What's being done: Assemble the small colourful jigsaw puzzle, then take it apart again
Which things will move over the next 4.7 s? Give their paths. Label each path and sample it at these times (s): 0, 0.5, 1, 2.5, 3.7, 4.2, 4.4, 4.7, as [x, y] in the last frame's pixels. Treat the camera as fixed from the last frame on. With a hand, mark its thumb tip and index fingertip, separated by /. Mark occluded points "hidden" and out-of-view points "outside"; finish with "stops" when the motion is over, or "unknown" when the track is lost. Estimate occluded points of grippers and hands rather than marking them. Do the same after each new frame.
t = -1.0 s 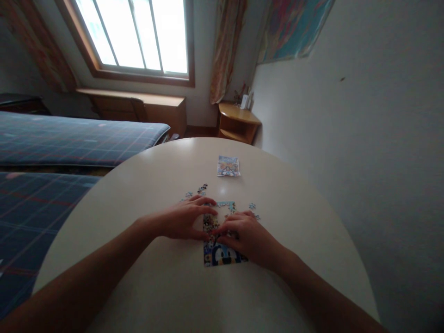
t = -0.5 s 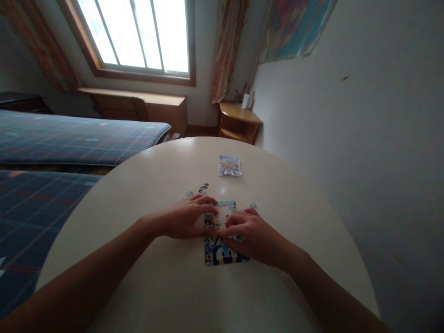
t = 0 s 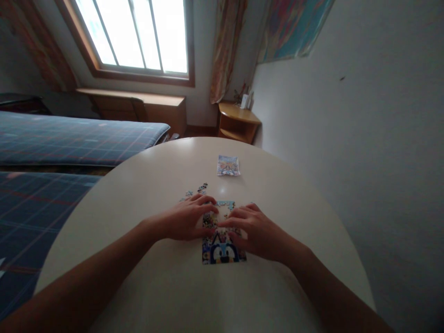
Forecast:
dark multicoloured jigsaw piece: hidden hidden hidden [199, 191] [225, 221] [224, 225] stops
left hand: [214, 233]/[220, 215] [201, 202]/[204, 195] [192, 191]/[192, 189] [206, 191]/[205, 191] [219, 219]/[221, 222] [217, 226]/[222, 227] stops
right hand: [232, 231]/[221, 226] [255, 212]/[253, 206] [256, 204]/[252, 205] [253, 206]/[247, 205] [230, 223]/[227, 224] [228, 226]/[226, 227] stops

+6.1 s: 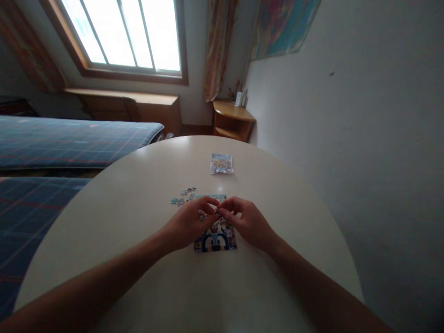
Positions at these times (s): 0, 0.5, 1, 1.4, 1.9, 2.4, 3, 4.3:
dark multicoloured jigsaw piece: [218, 209] [211, 217] [211, 218] stops
left hand: [218, 216]/[221, 209] [210, 226]/[211, 202] [212, 230]/[211, 204] [211, 229]/[211, 204] [212, 230]/[212, 204] [211, 230]/[212, 204] [203, 238]/[212, 218] [201, 245]/[208, 222]
right hand: [219, 210]/[217, 211] [214, 218]/[211, 218] [215, 219]/[211, 217] [218, 221]/[213, 217] [220, 223]/[213, 220] [219, 220]/[213, 219] [224, 227]/[218, 224] [219, 232]/[214, 229]

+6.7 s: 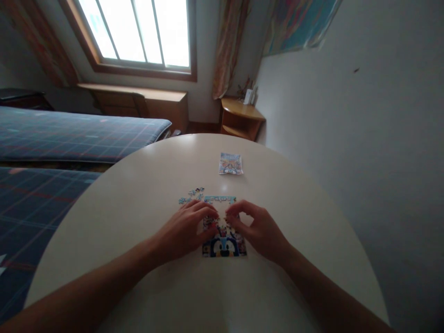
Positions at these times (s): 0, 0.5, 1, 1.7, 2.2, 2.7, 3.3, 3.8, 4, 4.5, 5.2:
left hand: [216, 229]/[219, 220] [217, 219]/[219, 218] [217, 223]/[220, 223] [216, 226]/[219, 227] [214, 234]/[218, 230] [195, 201]/[198, 193] [184, 197]/[183, 198] [196, 201]/[199, 189] [193, 197]/[196, 187] [180, 193]/[179, 189] [174, 193]/[175, 195]
right hand: [229, 217]/[226, 215] [227, 217]/[225, 217] [232, 223]/[226, 222] [231, 228]/[223, 227] [231, 235]/[224, 231] [243, 214]/[234, 210] [256, 210]/[251, 209] [263, 204]/[253, 204] [265, 203]/[254, 204] [251, 214]/[247, 208] [259, 205]/[251, 204]

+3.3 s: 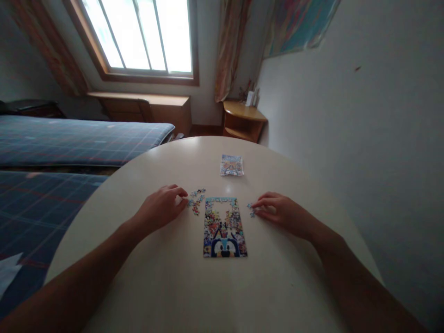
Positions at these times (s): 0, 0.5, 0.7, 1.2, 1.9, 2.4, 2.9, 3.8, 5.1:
colourful patterned jigsaw piece: hidden hidden hidden [194, 203] [194, 203] [194, 203] [192, 205] [204, 202] [219, 219]
left hand: [186, 199]/[186, 199] [198, 203]/[201, 191] [195, 198]/[198, 188] [183, 194]/[182, 191] [177, 195]/[177, 197] [197, 205]/[194, 201] [190, 206]/[189, 204] [200, 205]/[204, 202] [222, 249]/[219, 211]
right hand: [258, 212]/[253, 211] [265, 205]/[255, 205] [266, 204]/[256, 205] [252, 215]/[248, 209] [260, 207]/[252, 206] [262, 207]/[253, 206] [262, 207]/[253, 206] [257, 204]/[252, 202] [228, 216]/[220, 203]

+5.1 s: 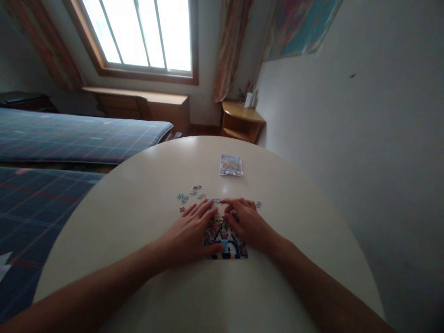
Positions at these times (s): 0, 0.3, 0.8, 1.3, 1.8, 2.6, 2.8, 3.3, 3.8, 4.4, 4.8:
reddish jigsaw piece: [182, 210] [182, 210] [182, 210] [182, 210] [182, 210] [182, 210] [183, 210] [185, 210] [190, 210] [220, 217] [223, 214]
left hand: [220, 248]/[218, 210] [221, 248]/[220, 211] [220, 248]/[219, 211] [221, 248]/[219, 211] [220, 247]/[219, 211] [219, 240]/[218, 208] [197, 207]/[199, 197] [184, 210]/[182, 209] [191, 212]/[192, 212] [219, 225]/[215, 225] [219, 240]/[215, 208]
right hand: [228, 215]/[219, 202] [225, 219]/[217, 204] [227, 225]/[220, 221] [230, 230]/[220, 225] [230, 233]/[222, 227] [232, 231]/[222, 223] [242, 216]/[235, 211] [257, 207]/[252, 204] [255, 206]/[251, 204] [225, 216]/[222, 215] [226, 212]/[222, 212]

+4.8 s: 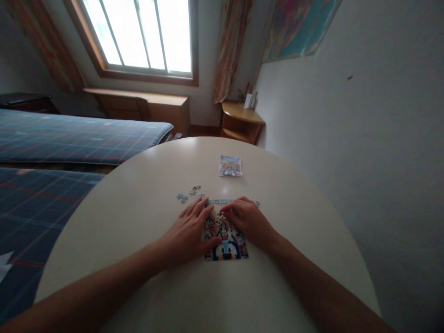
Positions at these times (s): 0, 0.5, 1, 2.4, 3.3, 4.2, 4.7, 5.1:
partly assembled colourful jigsaw puzzle: [225, 228] [225, 231] [225, 230] [225, 237] stops
reddish jigsaw piece: [222, 214] [223, 217] [223, 217] [226, 224] stops
right hand: [225, 212]/[221, 212] [226, 215]/[221, 215] [227, 216]/[222, 216] [255, 208]/[249, 207] [252, 210]/[245, 207] [260, 212]/[257, 205] [261, 215]/[260, 216] [260, 215]/[257, 213]

